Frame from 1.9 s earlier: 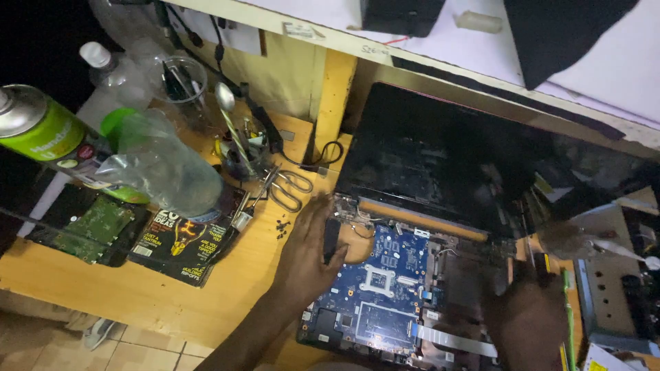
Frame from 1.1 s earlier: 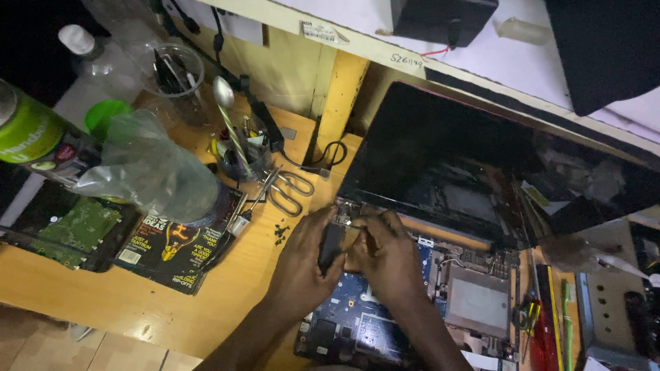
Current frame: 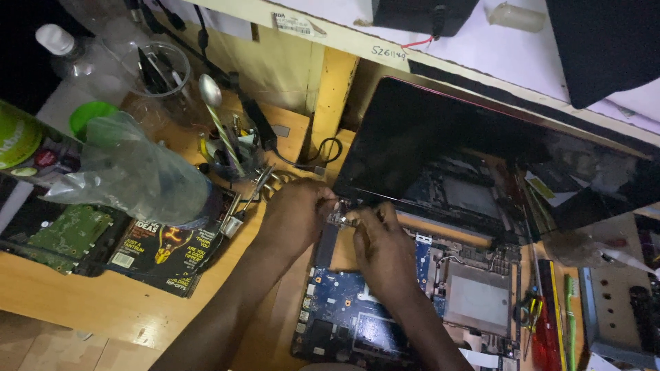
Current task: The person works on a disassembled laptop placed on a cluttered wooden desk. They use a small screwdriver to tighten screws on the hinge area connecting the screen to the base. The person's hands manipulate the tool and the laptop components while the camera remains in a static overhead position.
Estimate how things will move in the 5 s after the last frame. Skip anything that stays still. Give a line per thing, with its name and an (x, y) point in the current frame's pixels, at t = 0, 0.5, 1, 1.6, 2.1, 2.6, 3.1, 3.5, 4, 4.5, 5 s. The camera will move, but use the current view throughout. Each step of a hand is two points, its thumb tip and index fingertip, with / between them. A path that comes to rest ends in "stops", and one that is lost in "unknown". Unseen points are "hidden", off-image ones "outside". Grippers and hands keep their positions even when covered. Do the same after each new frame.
small silver power jack with wires: (341, 218) (336, 211) (335, 210) (333, 207) (334, 205) (333, 207) (332, 206) (334, 206) (334, 205) (333, 206) (330, 210)
left hand: (333, 201)/(334, 202) (331, 196)/(330, 201) (329, 208)/(329, 214) (324, 201)/(322, 207) (325, 202)/(323, 205) (325, 202)/(322, 206) (326, 198)/(322, 204) (329, 202)/(321, 206) (329, 204)/(322, 206) (327, 200)/(324, 209) (311, 200)/(324, 212)
right hand: (359, 228)/(354, 222) (338, 223)/(341, 213) (343, 217)/(346, 210) (341, 213)/(344, 207) (338, 217)/(347, 210) stops

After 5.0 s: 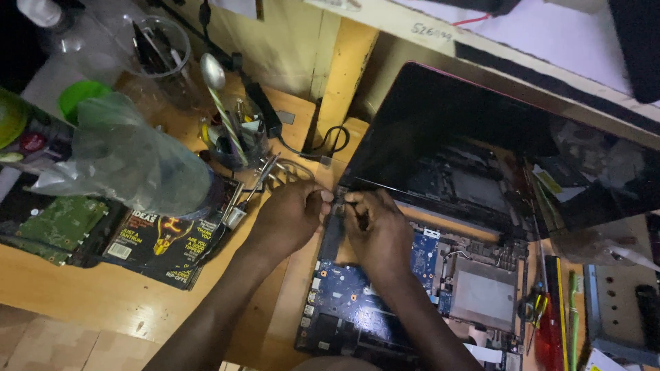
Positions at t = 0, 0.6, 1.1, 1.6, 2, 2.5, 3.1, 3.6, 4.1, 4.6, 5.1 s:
left hand: (319, 193)/(332, 205) (320, 214)/(320, 196) (317, 205)/(326, 189) (325, 194)/(329, 188) (331, 194)/(331, 188) (332, 191)/(335, 193) (340, 194)/(329, 192) (328, 193)/(332, 191) (338, 208)/(338, 199) (333, 220)/(337, 212) (331, 214)/(338, 203)
right hand: (345, 209)/(352, 205) (343, 208)/(345, 197) (339, 205)/(339, 198) (341, 208)/(343, 198) (342, 208)/(346, 201) (343, 210)/(349, 204) (342, 208)/(347, 203) (346, 212)/(350, 205) (348, 221)/(351, 215) (345, 227)/(345, 217) (343, 225)/(342, 214)

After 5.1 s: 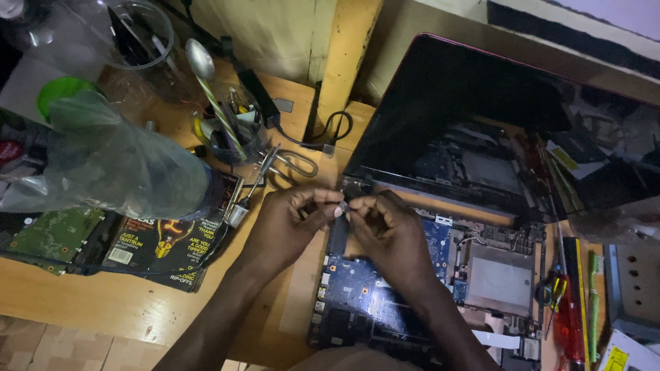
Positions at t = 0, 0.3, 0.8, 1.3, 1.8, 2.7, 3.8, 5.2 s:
small silver power jack with wires: (343, 206) (345, 196) stops
left hand: (338, 207)/(344, 195) (334, 195)/(335, 183) (341, 180)/(341, 181) (342, 186)/(340, 182) (341, 186)/(341, 183) (340, 189)/(340, 184) (332, 177)/(338, 186) (341, 184)/(336, 182)
right hand: (351, 219)/(350, 207) (353, 205)/(353, 198) (349, 199)/(355, 195) (349, 198)/(354, 193) (354, 198)/(354, 191) (350, 196)/(350, 196) (359, 212)/(361, 201) (356, 198)/(355, 197)

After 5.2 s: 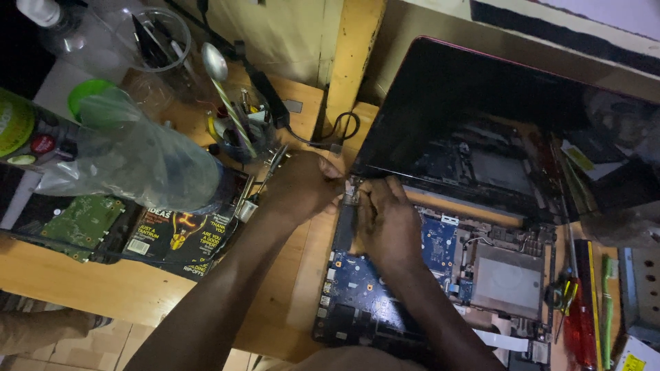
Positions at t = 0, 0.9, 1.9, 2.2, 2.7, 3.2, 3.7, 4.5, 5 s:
small silver power jack with wires: (350, 191) (372, 199) (373, 196) (374, 198) (373, 199) (376, 201) (374, 201) (394, 210) (397, 214)
left hand: (347, 181)/(342, 179) (355, 180)/(348, 184) (349, 206)/(365, 187) (348, 205)/(366, 188) (366, 198)/(365, 185) (373, 192)/(368, 189) (366, 190)/(367, 185) (373, 202)/(374, 189) (384, 220)/(389, 206)
right hand: (362, 194)/(361, 194) (408, 216)/(406, 215) (396, 207)/(391, 198) (391, 208)/(389, 200) (380, 212)/(384, 203) (382, 211)/(385, 205) (381, 211)/(388, 209) (425, 230)/(427, 222) (422, 247)/(415, 235)

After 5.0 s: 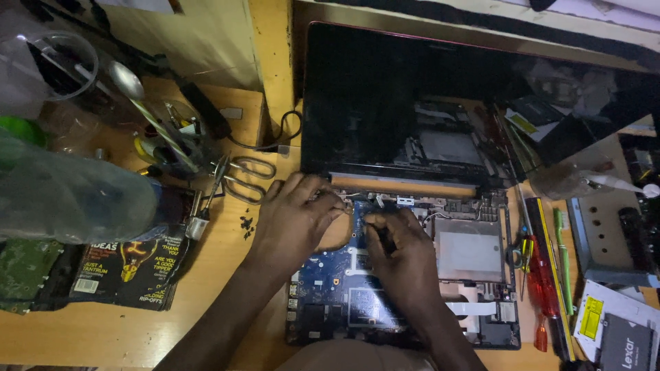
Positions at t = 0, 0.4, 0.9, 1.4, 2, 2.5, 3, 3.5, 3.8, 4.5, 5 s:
small silver power jack with wires: (345, 204) (348, 202) (348, 201) (346, 202) (344, 203) (344, 200) (340, 199) (337, 201) stops
left hand: (333, 212)/(337, 198) (341, 201)/(340, 191) (342, 201)/(334, 188) (340, 212)/(333, 202) (336, 212)/(337, 200) (335, 213)/(336, 205) (334, 206)/(326, 200) (330, 209)/(326, 189) (321, 214)/(324, 187) (324, 210)/(325, 196) (325, 203)/(323, 199)
right hand: (372, 232)/(365, 222) (361, 230)/(352, 205) (366, 252)/(353, 212) (362, 219)/(354, 208) (356, 208)/(351, 200) (356, 216)/(346, 204) (365, 229)/(344, 214) (362, 219)/(355, 207) (354, 219)/(352, 208) (336, 199)/(334, 198) (337, 202)/(341, 202)

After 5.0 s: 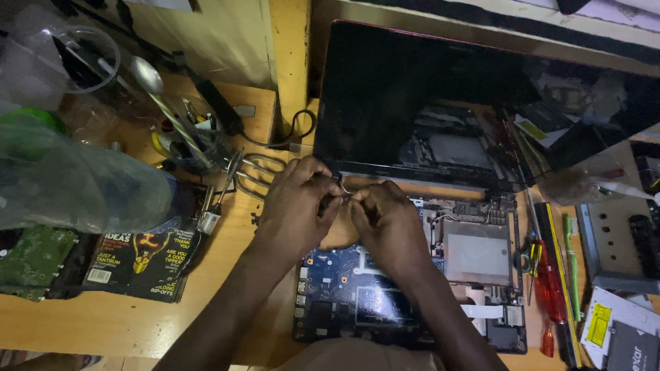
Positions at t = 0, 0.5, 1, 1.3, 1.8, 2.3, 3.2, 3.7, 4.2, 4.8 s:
left hand: (337, 201)/(334, 196) (331, 212)/(331, 166) (332, 212)/(334, 180) (332, 211)/(337, 189) (335, 207)/(334, 201) (344, 190)/(335, 190) (347, 192)/(341, 187) (325, 187)/(337, 186) (318, 224)/(334, 199) (340, 209)/(341, 186)
right hand: (350, 200)/(353, 200) (351, 201)/(354, 202) (357, 198)/(361, 203) (359, 198)/(360, 200) (353, 200)/(356, 205) (357, 200)/(353, 201) (355, 200)/(354, 195) (358, 216)/(353, 199) (353, 208)/(351, 204) (356, 210)/(348, 206)

